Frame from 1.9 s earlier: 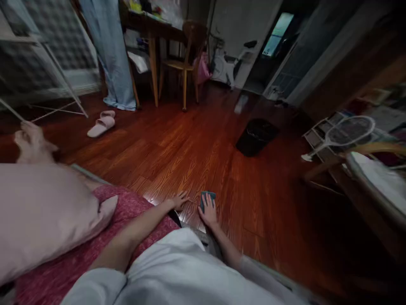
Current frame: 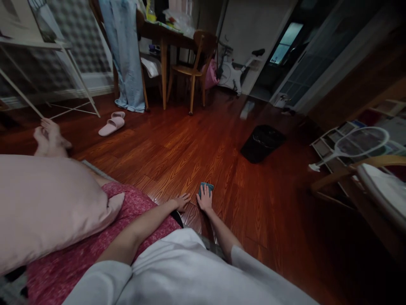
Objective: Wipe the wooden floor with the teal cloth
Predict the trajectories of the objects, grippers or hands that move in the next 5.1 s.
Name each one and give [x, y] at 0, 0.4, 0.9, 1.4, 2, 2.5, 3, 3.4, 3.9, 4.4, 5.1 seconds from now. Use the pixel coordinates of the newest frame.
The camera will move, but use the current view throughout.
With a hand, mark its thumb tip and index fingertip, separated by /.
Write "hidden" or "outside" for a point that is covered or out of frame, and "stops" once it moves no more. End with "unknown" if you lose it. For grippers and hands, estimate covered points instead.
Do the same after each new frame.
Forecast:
teal cloth: [207, 191] [203, 211] [218, 185] [205, 200] [204, 205] [205, 189] [208, 199] [214, 199] [216, 198] [216, 213] [215, 203]
right hand: [198, 194]/[201, 186] [194, 218]/[196, 207] [209, 186]/[213, 180] [196, 205]/[198, 194] [196, 212]/[197, 201] [197, 193]/[199, 185] [200, 204]/[203, 195] [206, 204]/[209, 195] [206, 200]/[212, 192] [206, 218]/[210, 207] [205, 207]/[210, 198]

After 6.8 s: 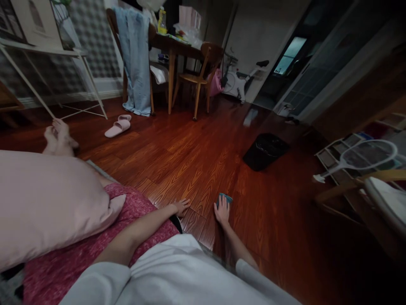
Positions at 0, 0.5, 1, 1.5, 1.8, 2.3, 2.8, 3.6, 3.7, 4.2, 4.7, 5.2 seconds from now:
teal cloth: [225, 201] [209, 214] [239, 215] [206, 205] [239, 212] [202, 213] [248, 222] [234, 206] [241, 213] [201, 210] [241, 214] [201, 210]
right hand: [215, 203]/[220, 196] [198, 219]/[203, 208] [229, 216]/[236, 210] [198, 210]/[200, 200] [230, 211]/[235, 205] [193, 219]/[196, 208] [238, 220]/[245, 215] [226, 208]/[230, 202] [232, 213]/[237, 208] [193, 217]/[195, 205] [232, 214]/[237, 209] [193, 216]/[195, 205]

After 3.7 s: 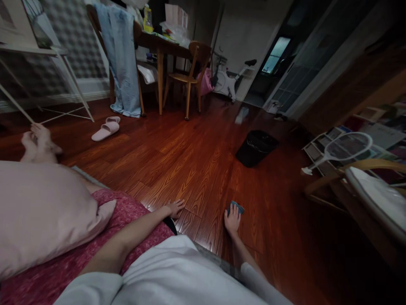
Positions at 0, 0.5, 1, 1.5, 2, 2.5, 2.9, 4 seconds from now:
teal cloth: [235, 209] [196, 210] [235, 211] [196, 209] [235, 218] [203, 210] [235, 216] [233, 212]
right hand: [227, 210]/[231, 204] [189, 217]/[190, 205] [226, 211]/[232, 205] [188, 216]/[190, 205] [225, 219]/[231, 212] [197, 215]/[197, 204] [225, 217]/[231, 211] [223, 212]/[228, 206]

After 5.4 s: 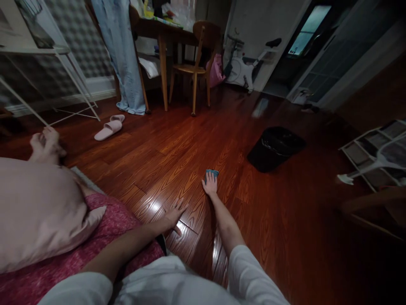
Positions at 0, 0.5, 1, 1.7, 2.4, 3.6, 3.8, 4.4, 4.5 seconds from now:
teal cloth: [212, 176] [233, 187] [260, 214] [242, 207] [208, 207] [208, 199] [218, 189] [208, 201] [208, 201]
left hand: [177, 239]/[186, 205] [178, 239]/[188, 204] [178, 238]/[187, 204] [177, 237]/[189, 204] [178, 236]/[188, 204] [178, 236]/[188, 203] [177, 237]/[188, 204] [181, 237]/[187, 204] [189, 227]/[191, 203]
right hand: [203, 180]/[207, 173] [226, 191]/[227, 184] [247, 212]/[255, 207] [232, 209]/[237, 202] [199, 211]/[203, 201] [201, 204]/[203, 194] [209, 192]/[213, 185] [228, 213]/[230, 203] [227, 212]/[229, 202]

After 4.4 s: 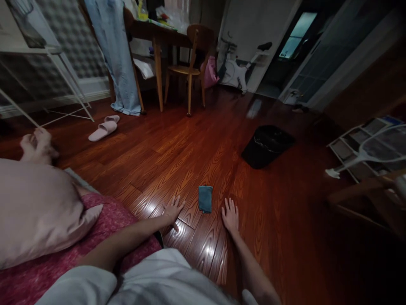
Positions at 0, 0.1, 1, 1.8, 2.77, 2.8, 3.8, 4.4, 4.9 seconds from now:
teal cloth: [205, 198] [205, 198] [177, 179] [195, 214] [185, 209] [185, 208] [174, 196] [187, 213] [158, 189]
left hand: [178, 233]/[184, 201] [186, 224]/[188, 200] [184, 188]/[182, 175] [193, 236]/[200, 217] [180, 228]/[190, 211] [180, 227]/[190, 211] [173, 211]/[178, 194] [180, 233]/[190, 216] [163, 199]/[164, 186]

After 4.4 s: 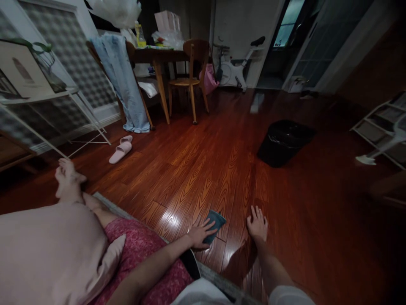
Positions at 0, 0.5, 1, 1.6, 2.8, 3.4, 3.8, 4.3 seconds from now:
teal cloth: [213, 226] [179, 203] [214, 225] [185, 206] [209, 223] [178, 204] [207, 217] [186, 207]
left hand: [211, 249]/[217, 230] [186, 214]/[185, 200] [213, 246]/[219, 228] [190, 222]/[189, 206] [210, 246]/[215, 227] [184, 217]/[184, 203] [206, 234]/[211, 219] [189, 222]/[190, 208]

